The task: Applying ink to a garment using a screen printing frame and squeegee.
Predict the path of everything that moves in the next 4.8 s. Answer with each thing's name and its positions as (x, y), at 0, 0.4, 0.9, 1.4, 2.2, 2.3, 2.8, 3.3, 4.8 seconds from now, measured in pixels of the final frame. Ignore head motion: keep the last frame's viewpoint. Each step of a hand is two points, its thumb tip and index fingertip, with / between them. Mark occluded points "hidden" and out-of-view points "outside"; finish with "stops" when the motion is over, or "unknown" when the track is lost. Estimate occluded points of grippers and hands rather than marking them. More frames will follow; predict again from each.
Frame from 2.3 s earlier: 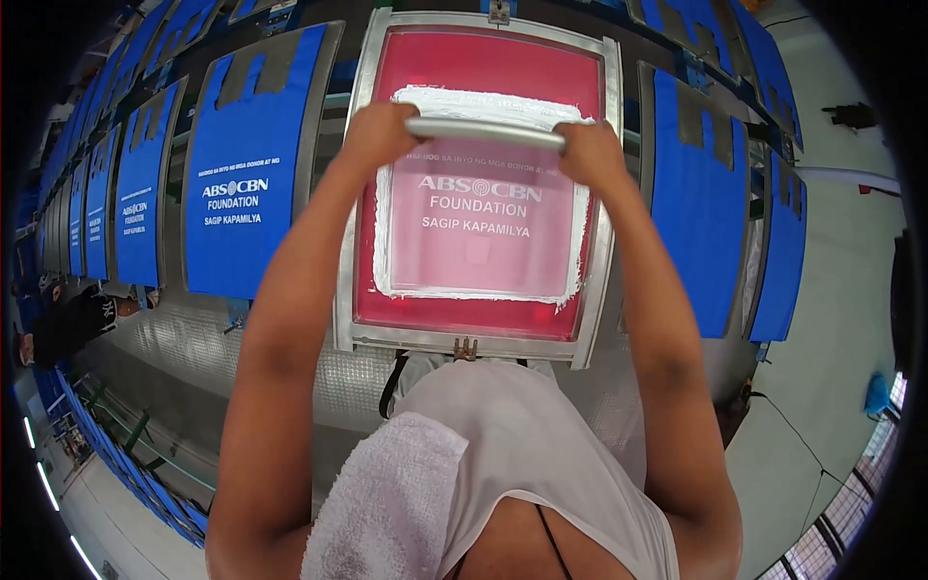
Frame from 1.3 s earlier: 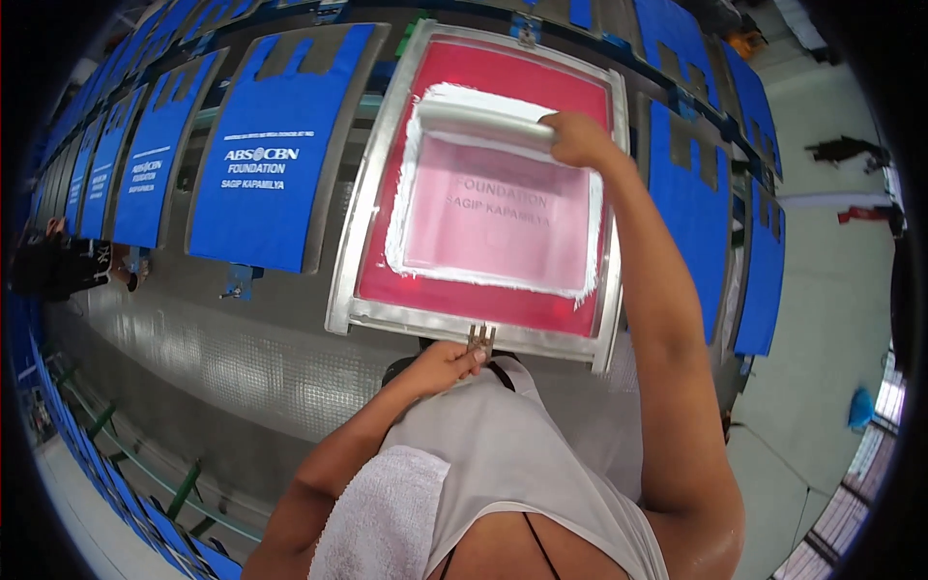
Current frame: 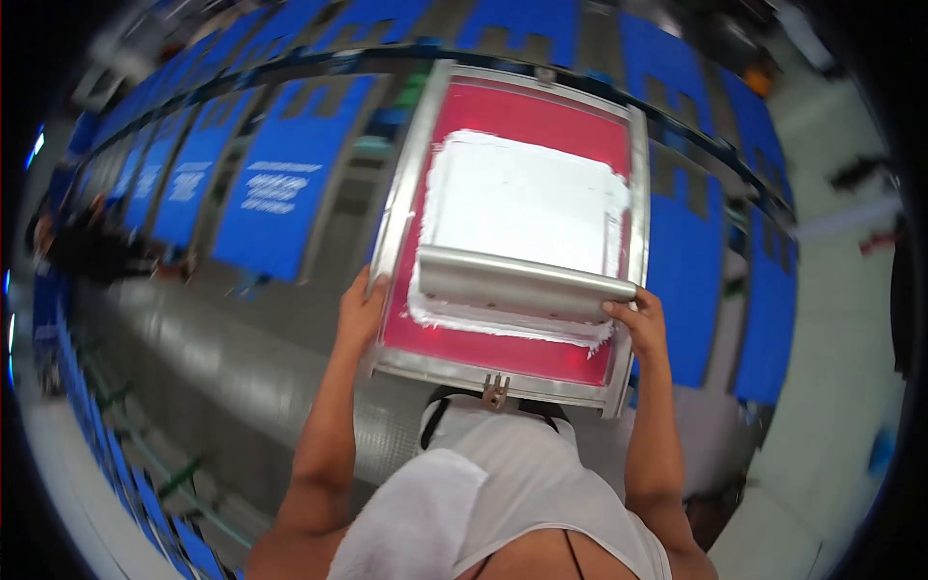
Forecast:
red screen printing frame: (519, 235) (543, 241) (537, 251) (536, 253) (537, 245) stops
metal-handled squeegee: (525, 286) (543, 292) (538, 290) (537, 289) (552, 219) (550, 207) (519, 345) (546, 204) (553, 182)
left hand: (388, 278)/(380, 266) (412, 272)/(410, 262) (413, 271)/(408, 263) (412, 272)/(408, 264) (481, 213)/(486, 198) (482, 209)/(491, 193) (450, 342)/(460, 323) (489, 205)/(489, 189) (502, 184)/(496, 166)
right hand: (609, 308)/(612, 294) (615, 316)/(621, 301) (611, 315)/(616, 304) (608, 317)/(614, 303) (623, 262)/(616, 242) (613, 245)/(608, 226) (594, 376)/(585, 352) (612, 236)/(608, 225) (618, 215)/(610, 200)

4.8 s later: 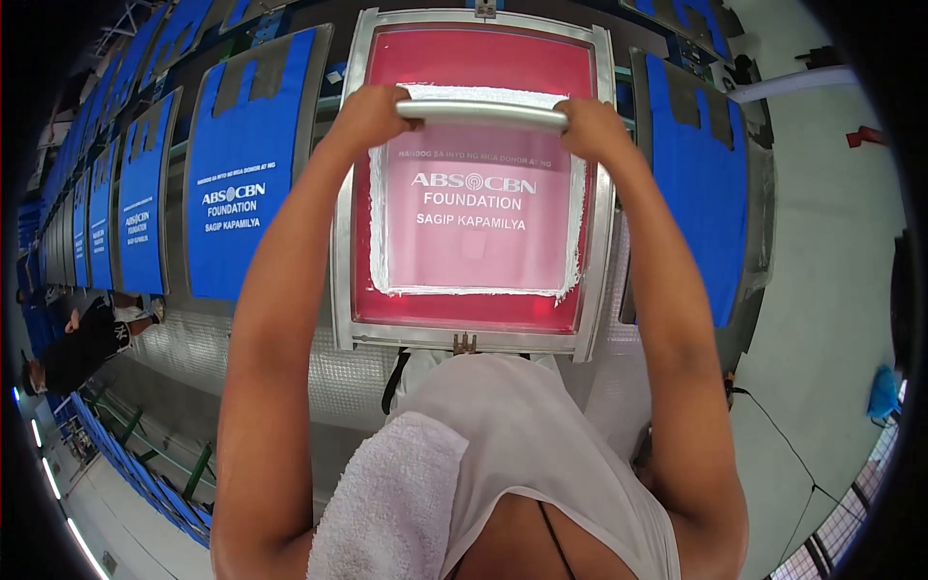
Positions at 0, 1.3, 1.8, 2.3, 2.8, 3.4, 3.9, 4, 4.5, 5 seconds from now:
red screen printing frame: (477, 184) (474, 178) (471, 187) (557, 201) (687, 223) (678, 226) (680, 215) stops
metal-handled squeegee: (481, 112) (465, 319) (479, 259) (578, 271) (702, 275) (695, 266) (711, 306) (722, 280) (706, 278) (701, 324)
left hand: (419, 129)/(408, 108) (471, 359)/(469, 372) (390, 308)/(381, 305) (413, 270)/(396, 256) (621, 272)/(599, 254) (617, 262)/(589, 245) (677, 305)/(684, 298) (691, 273)/(698, 265) (662, 289)/(671, 267) (661, 326)/(674, 310)
right hand: (569, 137)/(558, 120) (518, 337)/(500, 316) (570, 277)/(576, 250) (666, 292)/(670, 268) (753, 292)/(755, 275) (744, 286)/(745, 269) (739, 320)/(737, 303) (750, 295)/(747, 279) (740, 293)/(739, 275) (734, 329)/(730, 312)

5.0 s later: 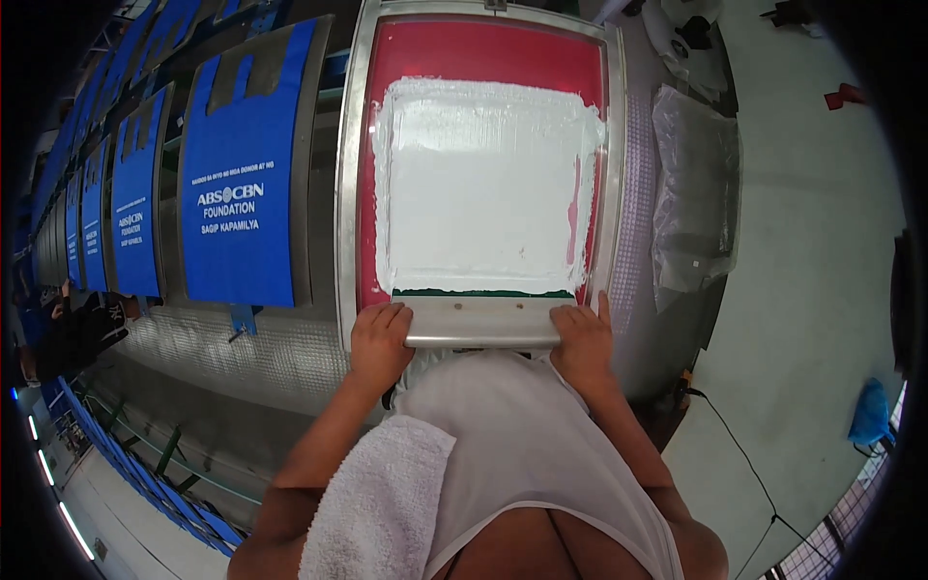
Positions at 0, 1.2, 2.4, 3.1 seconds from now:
metal-handled squeegee: (483, 319) (492, 140) (475, 72) (476, 322)
left hand: (406, 319)/(412, 299) (419, 149)/(403, 129) (475, 360)/(480, 366) (480, 365)/(476, 382)
right hand: (568, 328)/(557, 303) (591, 166)/(575, 147) (568, 92)/(549, 73) (532, 337)/(512, 310)

